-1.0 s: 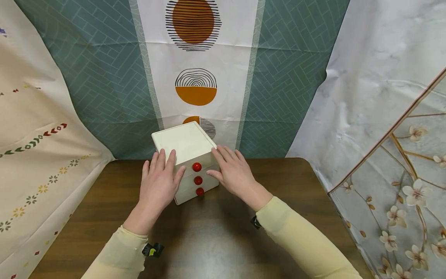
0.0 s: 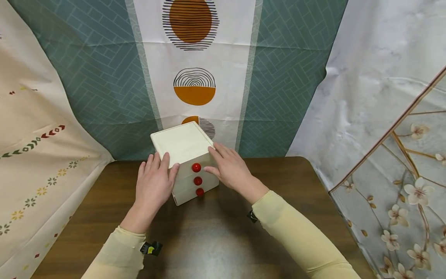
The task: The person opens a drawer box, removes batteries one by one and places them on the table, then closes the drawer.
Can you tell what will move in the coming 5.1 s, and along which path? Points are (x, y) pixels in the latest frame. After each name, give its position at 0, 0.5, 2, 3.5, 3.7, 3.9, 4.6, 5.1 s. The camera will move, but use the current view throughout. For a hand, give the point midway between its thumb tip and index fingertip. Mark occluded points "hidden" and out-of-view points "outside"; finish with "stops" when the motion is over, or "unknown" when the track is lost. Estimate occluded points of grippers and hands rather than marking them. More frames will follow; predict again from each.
cream drawer box with red knobs: (185, 158) (186, 158) (196, 158) (204, 159) (205, 159) (206, 159) (210, 159) (214, 159)
cream drawer with red knob: (195, 164) (197, 165) (201, 166) (205, 167) (206, 167) (208, 167) (212, 166) (215, 166)
right hand: (205, 159) (206, 160) (213, 165) (219, 168) unknown

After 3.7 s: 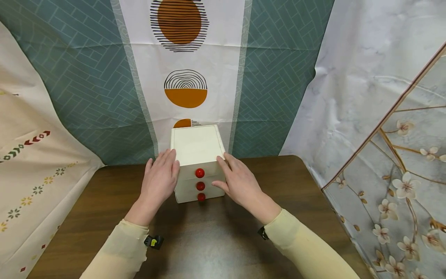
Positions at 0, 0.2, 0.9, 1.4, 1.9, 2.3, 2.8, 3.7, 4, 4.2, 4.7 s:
cream drawer box with red knobs: (199, 161) (200, 161) (204, 161) (207, 161) (210, 160) (213, 159) (215, 158) stops
cream drawer with red knob: (200, 170) (201, 170) (204, 169) (208, 168) (211, 168) (214, 166) (217, 166) stops

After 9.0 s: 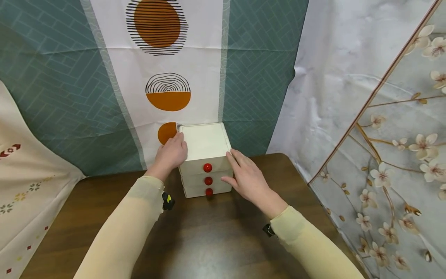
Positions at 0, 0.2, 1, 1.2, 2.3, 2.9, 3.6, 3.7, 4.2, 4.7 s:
right hand: (223, 166) (223, 166) (223, 166) (222, 167) (211, 171) (206, 170) stops

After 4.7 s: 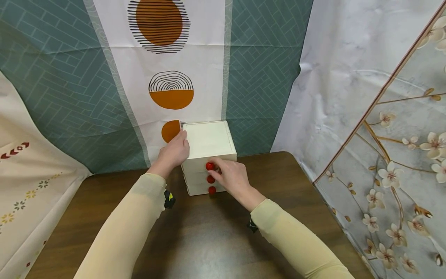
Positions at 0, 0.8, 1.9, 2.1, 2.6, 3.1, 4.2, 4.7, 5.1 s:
cream drawer with red knob: (210, 163) (209, 163) (209, 164) (209, 165) (210, 167) (210, 168) (210, 172) stops
right hand: (207, 168) (207, 169) (207, 173) (207, 174) (207, 178) (208, 180) (209, 188) (210, 192) (209, 195)

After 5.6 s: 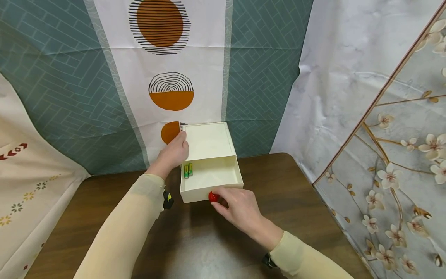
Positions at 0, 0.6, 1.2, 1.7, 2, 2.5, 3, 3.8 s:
right hand: (210, 200) (210, 204) (212, 208) (213, 211) (212, 213) stops

